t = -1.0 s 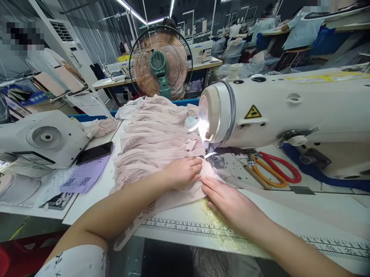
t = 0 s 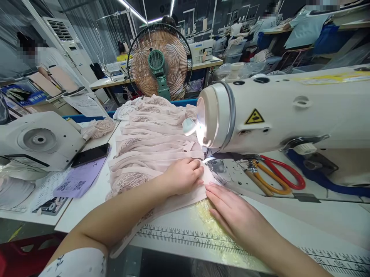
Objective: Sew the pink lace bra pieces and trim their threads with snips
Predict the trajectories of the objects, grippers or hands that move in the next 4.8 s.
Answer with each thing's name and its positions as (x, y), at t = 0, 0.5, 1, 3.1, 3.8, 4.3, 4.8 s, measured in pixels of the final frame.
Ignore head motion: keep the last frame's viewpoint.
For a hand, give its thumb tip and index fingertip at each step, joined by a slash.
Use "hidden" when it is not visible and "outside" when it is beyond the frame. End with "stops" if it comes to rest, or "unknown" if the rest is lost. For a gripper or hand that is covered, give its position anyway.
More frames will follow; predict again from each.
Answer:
pink lace bra piece: (162, 194) (161, 194) (160, 191) (157, 171) (155, 150) stops
pink lace bra piece: hidden hidden hidden outside outside outside (165, 220)
left hand: (203, 182)/(202, 170) (204, 181)/(202, 170) (204, 183)/(199, 179) (161, 199)/(163, 180) outside/(201, 259) unknown
right hand: (213, 206)/(204, 192) (214, 204)/(204, 191) (214, 202)/(205, 187) outside/(239, 258) unknown

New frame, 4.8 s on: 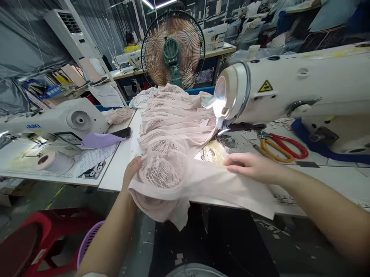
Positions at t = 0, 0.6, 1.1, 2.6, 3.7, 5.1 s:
pink lace bra piece: (188, 175) (173, 161) (170, 153) (176, 151) (173, 148) (172, 146)
pink lace bra piece: (171, 212) (178, 201) stops
left hand: (143, 160)/(142, 170) (207, 162)/(210, 156) (220, 165)/(215, 149) (211, 162)/(221, 154) (210, 155)/(218, 153) (207, 147)/(209, 146)
right hand: (225, 163)/(225, 169) (211, 160)/(205, 160) (230, 183)/(220, 172) (214, 167)/(207, 158) (230, 166)/(222, 161) (230, 167)/(223, 163)

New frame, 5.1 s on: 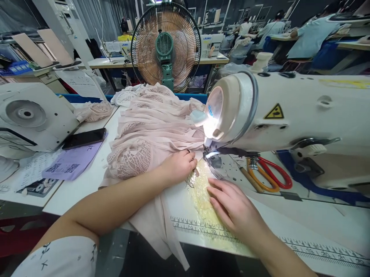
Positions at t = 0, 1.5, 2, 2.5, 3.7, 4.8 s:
pink lace bra piece: (153, 158) (151, 147) (151, 153) stops
pink lace bra piece: (155, 227) hidden (166, 198) (164, 207) (168, 197) (166, 194)
left hand: (192, 165)/(194, 162) (134, 153)/(138, 153) (197, 147)/(192, 148) (197, 178)/(197, 172) (199, 182)/(201, 165) (202, 187)/(199, 172)

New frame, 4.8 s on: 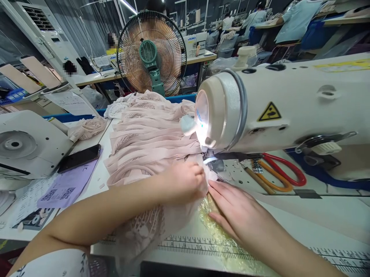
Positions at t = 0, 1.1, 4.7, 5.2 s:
red and orange handled scissors: (273, 171) (273, 171) (302, 263) (198, 202)
pink lace bra piece: (168, 212) (163, 201) (139, 252) (135, 249)
left hand: (206, 198)/(201, 180) (195, 176)/(198, 174) (116, 249)/(122, 221) (76, 235)/(79, 217)
right hand: (212, 208)/(208, 188) (209, 199)/(204, 184) (266, 254)/(284, 262) (193, 215)/(205, 215)

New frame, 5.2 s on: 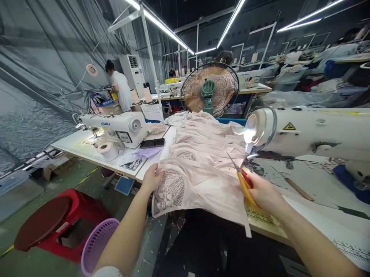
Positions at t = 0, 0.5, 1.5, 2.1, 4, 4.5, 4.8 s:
red and orange handled scissors: (243, 178) outside outside outside hidden outside outside
pink lace bra piece: (194, 191) (214, 266) outside outside (240, 268) (237, 264) (249, 267)
left hand: (163, 172)/(162, 166) (162, 235)/(162, 243) outside outside (274, 273)/(261, 271) (267, 262)/(256, 269) (250, 251)/(243, 258)
right hand: (237, 186)/(246, 187) outside outside outside unknown

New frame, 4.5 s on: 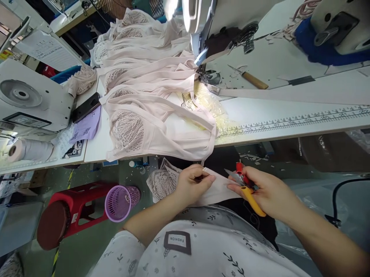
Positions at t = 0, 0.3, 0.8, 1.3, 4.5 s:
red and orange handled scissors: (244, 187) (267, 184) (263, 189) (248, 190) (225, 157)
pink lace bra piece: (151, 131) (151, 131) (151, 131) (151, 131) (118, 119)
pink lace bra piece: (197, 189) (204, 187) (199, 192) (200, 190) (176, 175)
left hand: (218, 177)/(211, 183) (204, 176)/(201, 181) (199, 187)/(198, 181) (221, 185)/(216, 189) (154, 119)/(157, 116)
right hand: (226, 186)/(237, 185) (240, 184)/(246, 183) (234, 181)/(242, 183) (224, 189)/(230, 188) (223, 156)/(222, 156)

